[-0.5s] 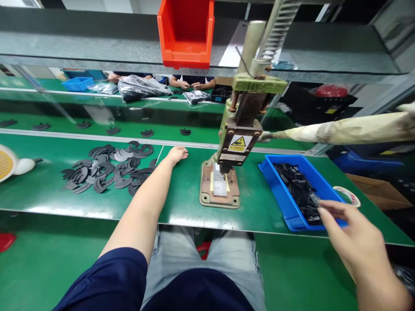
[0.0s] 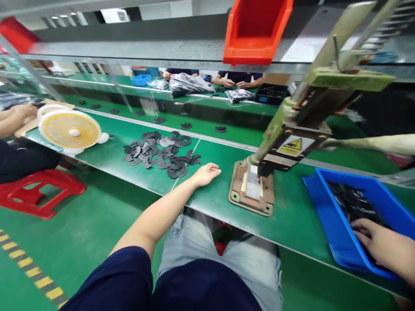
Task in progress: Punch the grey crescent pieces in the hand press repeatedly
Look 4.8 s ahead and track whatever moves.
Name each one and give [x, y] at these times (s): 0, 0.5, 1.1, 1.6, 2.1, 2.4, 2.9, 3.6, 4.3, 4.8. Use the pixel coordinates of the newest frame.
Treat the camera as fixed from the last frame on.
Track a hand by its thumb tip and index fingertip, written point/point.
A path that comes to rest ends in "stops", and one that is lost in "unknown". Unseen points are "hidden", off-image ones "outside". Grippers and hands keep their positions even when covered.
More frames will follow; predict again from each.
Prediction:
tape-wrapped press lever: [376, 143] [376, 143] [376, 143] [376, 143] outside [360, 192] [335, 190] [337, 192] [339, 196] [340, 197]
grey crescent piece: hidden hidden hidden hidden hidden hidden hidden [209, 152] [239, 177] [260, 182]
small black clip: hidden [343, 217] [247, 220] [251, 219] [250, 182] [252, 182] stops
left hand: [221, 172]/[219, 169] [237, 188]/[236, 180] [251, 225]/[255, 219] [256, 224]/[246, 222] [250, 182]/[249, 182] [250, 183]/[252, 184] [205, 152]/[201, 149] [205, 151]/[204, 150] [234, 175]/[227, 175] [258, 180]/[250, 177]
right hand: [339, 224]/[352, 227] [343, 216]/[353, 216] [263, 218]/[257, 222] [255, 217]/[250, 217] unknown

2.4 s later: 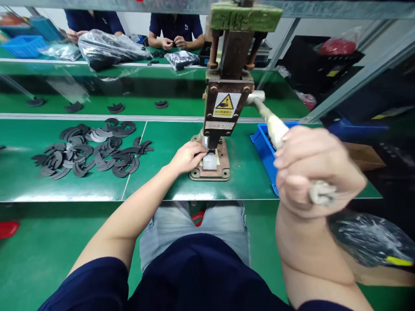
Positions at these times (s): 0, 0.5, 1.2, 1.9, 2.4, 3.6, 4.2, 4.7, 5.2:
tape-wrapped press lever: [280, 134] [265, 138] [267, 140] [271, 143] [274, 144] [265, 140] stops
bunch of grey crescent pieces: hidden hidden hidden hidden hidden hidden [153, 147] [169, 152] [198, 148]
grey crescent piece: hidden hidden [154, 132] [190, 150] [209, 150] [205, 150] stops
grey crescent piece: hidden hidden hidden hidden hidden hidden [152, 152] [176, 166] [176, 166]
left hand: [206, 153]/[209, 153] [155, 133]/[150, 131] [154, 132]/[154, 131] [191, 149]/[185, 151] [213, 148]/[206, 147] [144, 143]/[142, 137] [154, 152]/[156, 142] [177, 141]/[169, 146] [202, 148]/[194, 150]
right hand: [287, 175]/[283, 173] [261, 189]/[264, 189] [260, 186]/[263, 189] [258, 189]/[261, 190] [262, 191]/[261, 191] [253, 185]/[265, 188] [257, 186]/[266, 188] [260, 187]/[266, 188] [262, 187]/[265, 189]

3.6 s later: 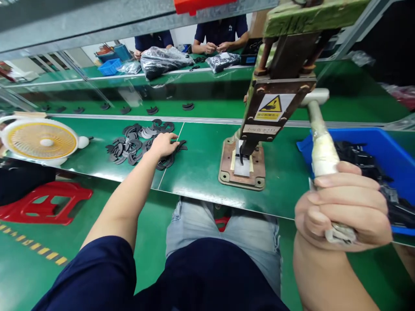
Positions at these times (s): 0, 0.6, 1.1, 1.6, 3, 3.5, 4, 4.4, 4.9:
tape-wrapped press lever: [324, 154] [317, 152] [315, 154] [316, 155] hidden outside stops
bunch of grey crescent pieces: hidden [186, 148] [200, 154] [230, 153] [235, 155] [235, 163] [238, 181] [234, 180] [235, 178]
grey crescent piece: [241, 155] [241, 155] [241, 155] [241, 155] [241, 155] [237, 164] [241, 190] [240, 189] [238, 184]
grey crescent piece: hidden [187, 153] [208, 171] stops
left hand: [179, 144]/[179, 138] [188, 153]/[190, 144] [210, 145]/[202, 148] [235, 154]/[226, 155] [242, 156]/[233, 158] [238, 163]/[226, 167] [246, 184]/[230, 185] [239, 182]/[226, 175] [235, 176]/[223, 176]
right hand: [300, 206]/[317, 213] [306, 209]/[318, 213] [310, 211]/[319, 214] [314, 211]/[317, 215] unknown

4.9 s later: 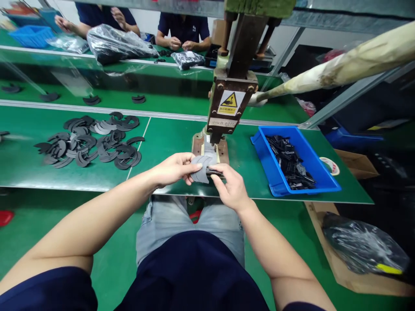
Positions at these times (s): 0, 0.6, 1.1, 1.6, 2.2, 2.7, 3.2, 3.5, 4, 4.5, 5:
tape-wrapped press lever: [337, 68] [337, 68] [337, 68] [337, 68] [337, 68] [337, 68] [355, 77] [279, 135] [266, 141] stops
bunch of grey crescent pieces: [204, 168] [183, 107] stops
grey crescent piece: [179, 163] [179, 163] [179, 163] [179, 163] [179, 163] [179, 163] [180, 163] [180, 163] [181, 164] [181, 158] [194, 149]
small black clip: hidden hidden [284, 162] [321, 164] [206, 174] [212, 177] [212, 149] stops
left hand: [204, 163]/[194, 166] [186, 114]/[184, 117] [182, 146]/[182, 141] [186, 119]/[185, 115] [203, 186]/[204, 174] [211, 184]/[206, 179] [206, 150]/[208, 150] [207, 150]/[209, 151] [178, 168]/[178, 158] [181, 165]/[175, 161] [198, 150]/[189, 148]
right hand: [215, 178]/[213, 169] [300, 174]/[299, 168] [276, 169]/[281, 169] [318, 169]/[317, 162] [211, 182]/[212, 168] [219, 186]/[210, 178] outside [282, 168]/[285, 175] [262, 182]/[263, 184] stops

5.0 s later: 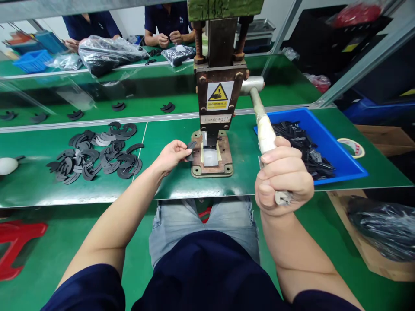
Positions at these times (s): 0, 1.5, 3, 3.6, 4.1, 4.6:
tape-wrapped press lever: [267, 134] [266, 132] [259, 133] [260, 134] [261, 133] [282, 107]
bunch of grey crescent pieces: hidden hidden [191, 146] [198, 146] stops
grey crescent piece: [191, 150] hidden [209, 149] [209, 149] [209, 149] [207, 145]

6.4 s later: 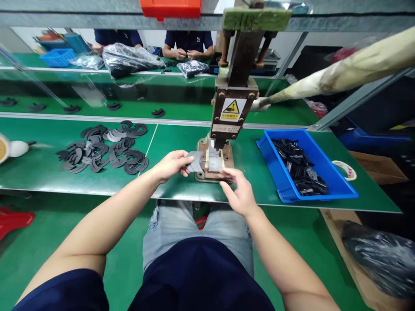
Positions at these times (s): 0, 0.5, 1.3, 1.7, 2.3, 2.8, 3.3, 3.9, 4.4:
tape-wrapped press lever: [337, 74] [337, 74] [337, 74] [337, 74] [337, 74] [337, 74] [288, 128] [265, 141] [268, 143]
bunch of grey crescent pieces: [195, 162] [188, 113] stops
small black clip: hidden hidden [300, 166] [271, 162] [220, 186] [208, 155] [215, 154] [210, 150] [210, 150]
left hand: [196, 157]/[188, 162] [190, 119]/[189, 122] [184, 152]/[182, 154] [188, 160]/[185, 157] [215, 193]/[216, 187] [203, 158]/[203, 157] [206, 156]/[213, 155] [160, 161]/[159, 155] [130, 156]/[142, 149]
right hand: [223, 185]/[222, 172] [268, 204]/[265, 197] [294, 168]/[300, 165] [272, 165]/[269, 159] [222, 190]/[219, 184] [290, 146]/[276, 140] [304, 144]/[302, 149] [272, 189]/[266, 172] [273, 187]/[269, 165]

